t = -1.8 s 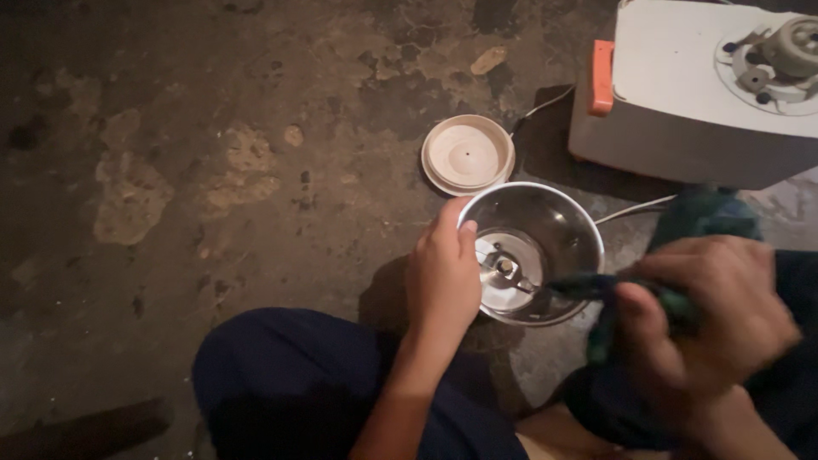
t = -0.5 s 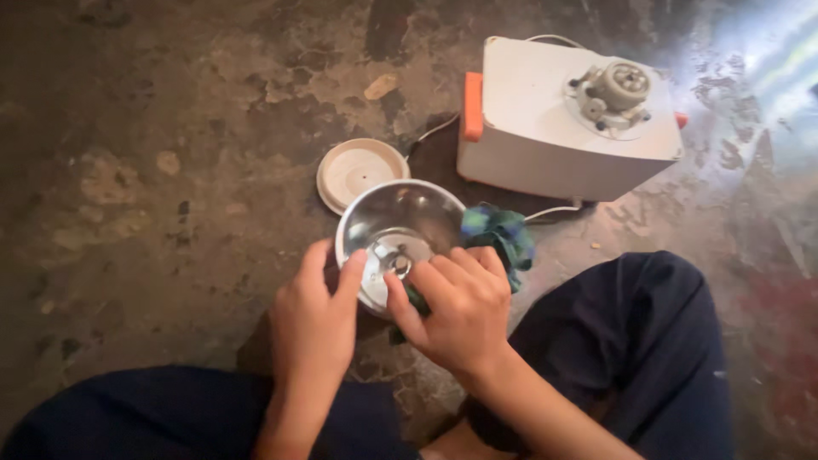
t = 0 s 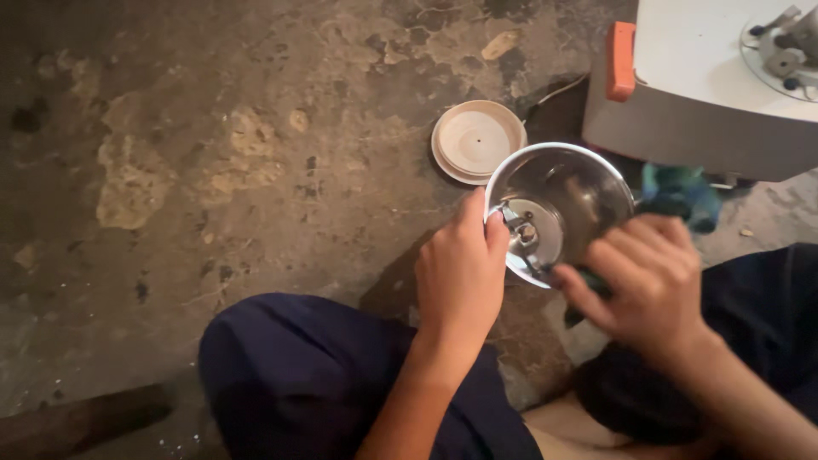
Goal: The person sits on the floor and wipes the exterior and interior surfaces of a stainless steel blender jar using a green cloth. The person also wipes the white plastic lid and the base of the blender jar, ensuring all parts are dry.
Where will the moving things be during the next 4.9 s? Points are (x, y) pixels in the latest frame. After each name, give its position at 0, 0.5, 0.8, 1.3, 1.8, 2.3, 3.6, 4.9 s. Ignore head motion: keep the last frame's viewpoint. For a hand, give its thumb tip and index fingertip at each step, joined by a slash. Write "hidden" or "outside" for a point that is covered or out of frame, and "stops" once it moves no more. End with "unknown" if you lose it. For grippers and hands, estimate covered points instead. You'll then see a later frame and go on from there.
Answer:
green checked cloth: (667, 211) (654, 262) (679, 211) (657, 248) (684, 188) (679, 197) (687, 200) (690, 239)
left hand: (496, 214)/(485, 193) (497, 219)/(491, 193) (496, 222)/(488, 185) (494, 218)/(484, 190) (514, 216)/(497, 186) (516, 213)/(500, 197) (514, 217)/(495, 194) (507, 211)/(499, 201)
right hand: (556, 264)/(597, 269) (505, 286)/(541, 290) (553, 277)/(587, 269) (509, 288)/(542, 279) (575, 240)/(599, 245) (572, 241)/(594, 259) (581, 249)/(599, 260) (547, 254)/(572, 273)

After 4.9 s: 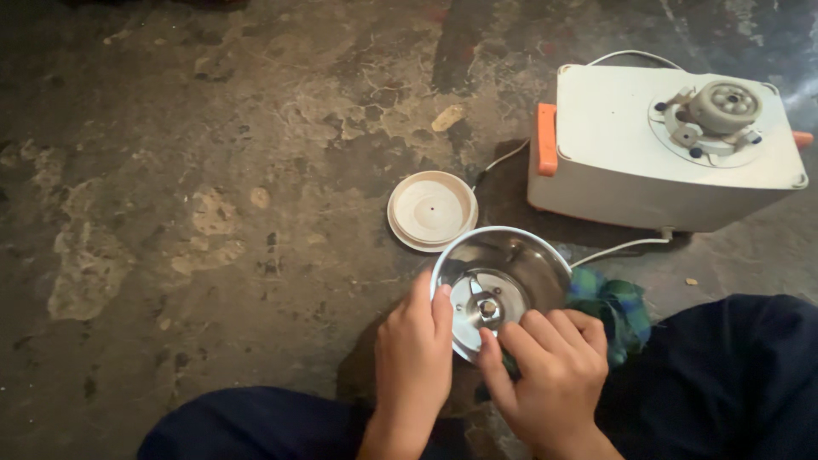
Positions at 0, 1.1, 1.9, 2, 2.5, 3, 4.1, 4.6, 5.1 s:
green checked cloth: (607, 313) (594, 256) (602, 259) stops
left hand: (446, 289)/(440, 277) (449, 291)/(443, 278) (479, 309)/(419, 240) (483, 314)/(425, 245) (469, 311)/(450, 298) (468, 306)/(450, 291) (469, 309)/(450, 296) (468, 309)/(447, 306) (468, 309)/(446, 302)
right hand: (483, 334)/(508, 351) (526, 325)/(541, 329) stops

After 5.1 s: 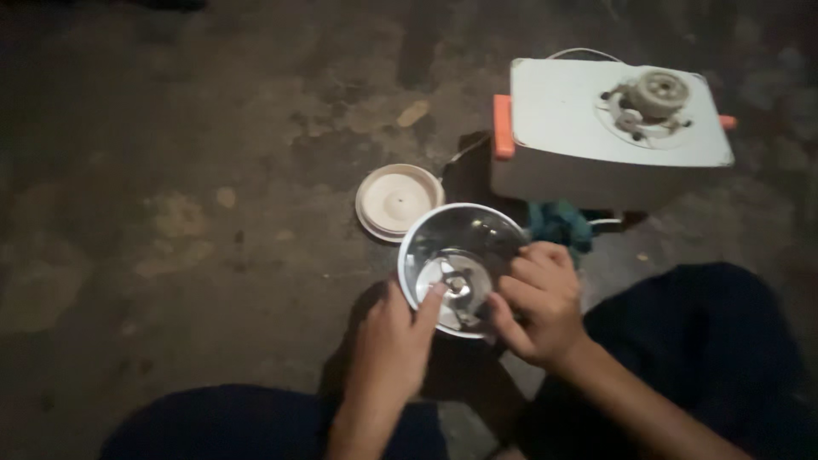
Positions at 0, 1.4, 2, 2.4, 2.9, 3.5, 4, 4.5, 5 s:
green checked cloth: (557, 230) (548, 215) (561, 235) (552, 216) (547, 218) (553, 220) (559, 264) (567, 242) (551, 249)
left hand: (438, 288)/(417, 286) (428, 284)/(416, 288) (429, 284)/(417, 280) (433, 282)/(417, 282) (433, 282)/(416, 285) (433, 280)/(419, 269) (427, 279)/(418, 280) (422, 276)/(418, 275) (420, 278)/(414, 280)
right hand: (493, 298)/(504, 297) (487, 300)/(504, 293) (469, 313)/(494, 304) (485, 295)/(502, 291) (487, 291)/(501, 290) (491, 292)/(503, 290) (447, 321)/(472, 310) (475, 298)/(492, 299) (456, 325)/(486, 315)

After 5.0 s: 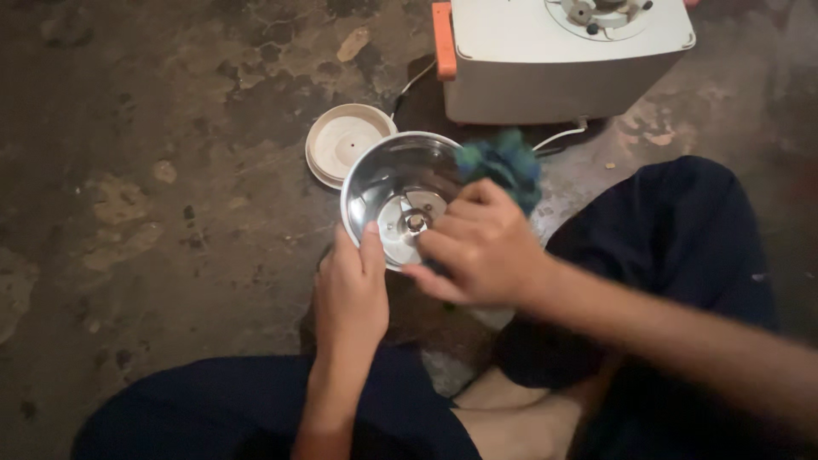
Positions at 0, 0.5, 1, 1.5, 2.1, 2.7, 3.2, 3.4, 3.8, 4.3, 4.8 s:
stainless steel blender jar: (406, 201) (410, 203) (398, 222) (403, 225) (407, 224) (389, 224) (391, 228) (396, 227) (402, 226) (403, 228) (412, 218)
green checked cloth: (500, 171) (506, 160) (494, 210) (495, 179) (488, 150) (488, 219) (482, 182) (456, 138) (499, 203) (476, 167) (505, 215)
left hand: (370, 225)/(368, 228) (367, 220)/(345, 195) (340, 232)/(333, 195) (341, 225)/(333, 187) (348, 222)/(337, 182) (339, 230)/(332, 194) (341, 239)/(331, 190) (342, 236)/(333, 187) (341, 227)/(319, 192) (352, 239)/(336, 193) (350, 233)/(336, 185)
right hand: (412, 267)/(442, 252) (426, 240)/(443, 240) (387, 292)/(417, 282) (409, 271)/(432, 254) (438, 267)/(454, 241) (369, 281)/(394, 278) (407, 272)/(428, 261) (432, 244)/(441, 232) (412, 267)/(430, 264) (430, 268)/(439, 245) (403, 264)/(419, 264)

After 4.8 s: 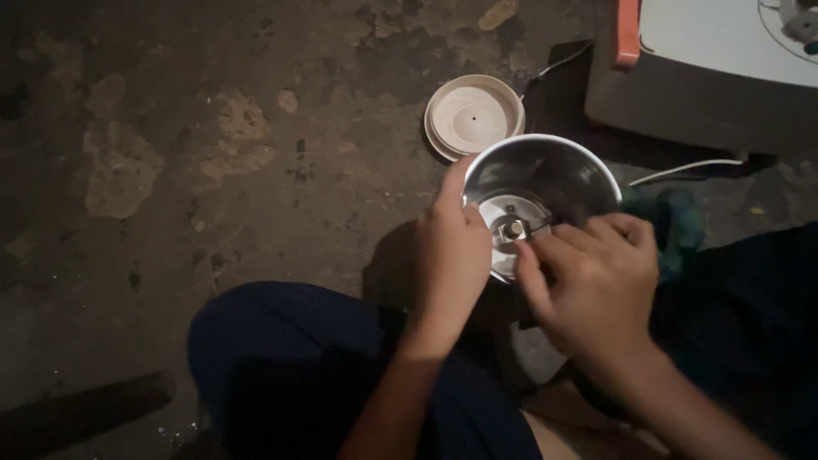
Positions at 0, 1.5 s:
stainless steel blender jar: (539, 207) (538, 226)
green checked cloth: (662, 230) (661, 198)
left hand: (470, 205)/(469, 154) (475, 221)/(477, 166)
right hand: (523, 251)/(537, 256) (540, 288)/(560, 272)

